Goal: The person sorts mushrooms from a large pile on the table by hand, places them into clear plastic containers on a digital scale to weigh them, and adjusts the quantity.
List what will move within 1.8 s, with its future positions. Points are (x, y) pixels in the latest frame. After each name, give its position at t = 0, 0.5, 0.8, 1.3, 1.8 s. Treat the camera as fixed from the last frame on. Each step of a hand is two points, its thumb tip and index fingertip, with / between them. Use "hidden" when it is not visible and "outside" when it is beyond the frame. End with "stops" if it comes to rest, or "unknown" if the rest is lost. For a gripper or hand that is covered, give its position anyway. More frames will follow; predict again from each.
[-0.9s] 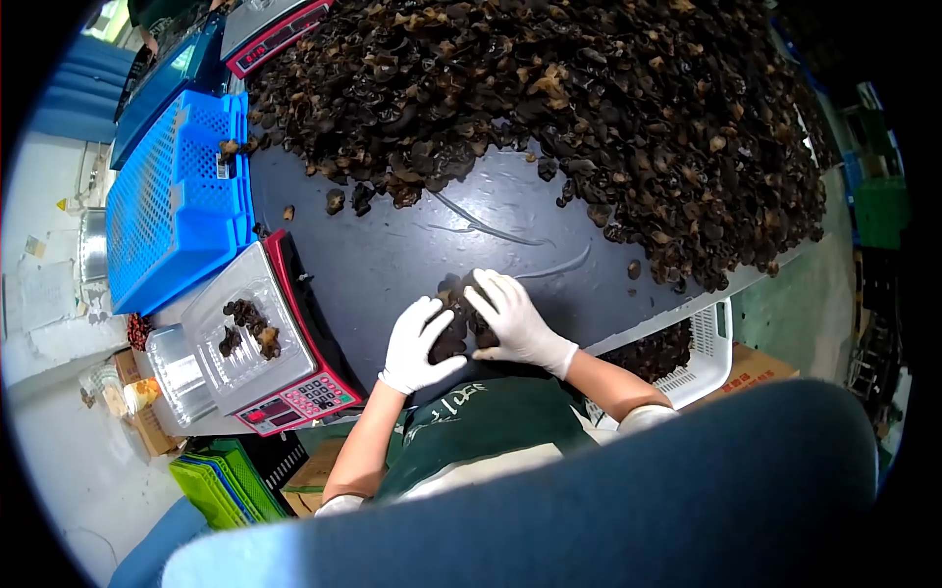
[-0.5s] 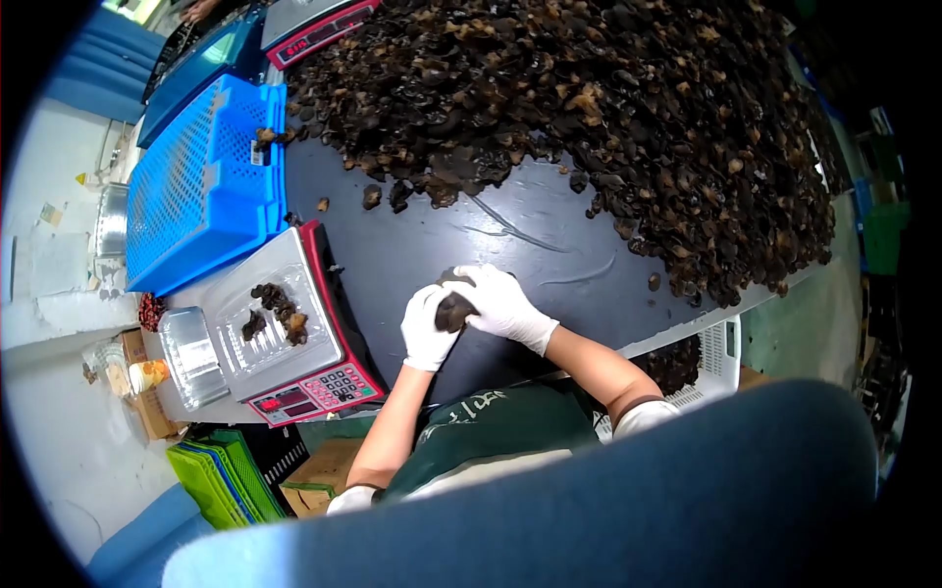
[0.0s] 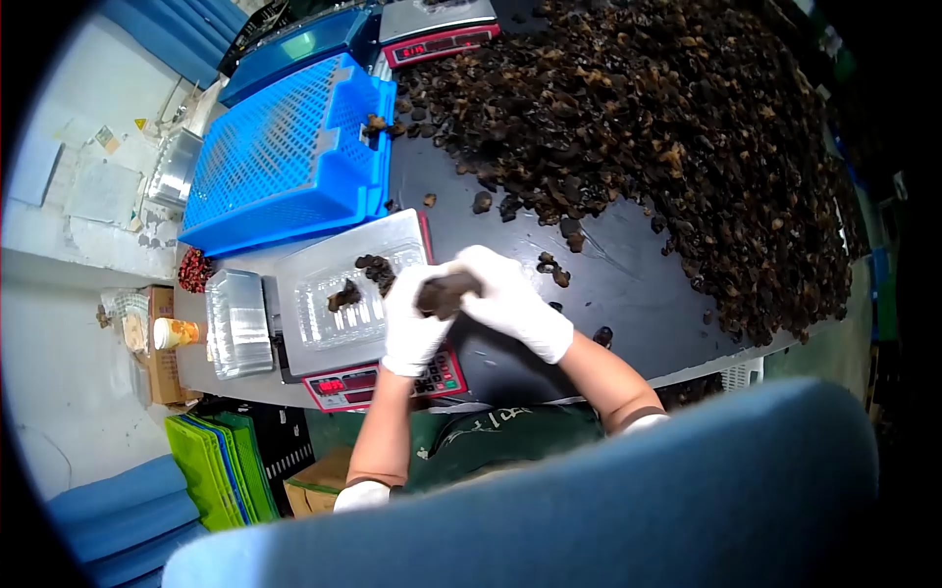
large handful of dark mushrooms: (446, 293) (352, 303) (361, 299) (363, 298) (372, 293)
small bunch of dark mushroom pieces: (589, 331) (589, 331) (589, 331) (536, 333) (600, 311)
left hand: (454, 302)/(445, 273) (340, 325)/(318, 274) (335, 329)/(309, 279) (434, 314)/(419, 275) (583, 273)/(581, 226)
right hand: (466, 291)/(448, 269) (368, 318)/(342, 277) (523, 297)/(523, 264) (518, 352)/(523, 305) (584, 316)/(586, 308)

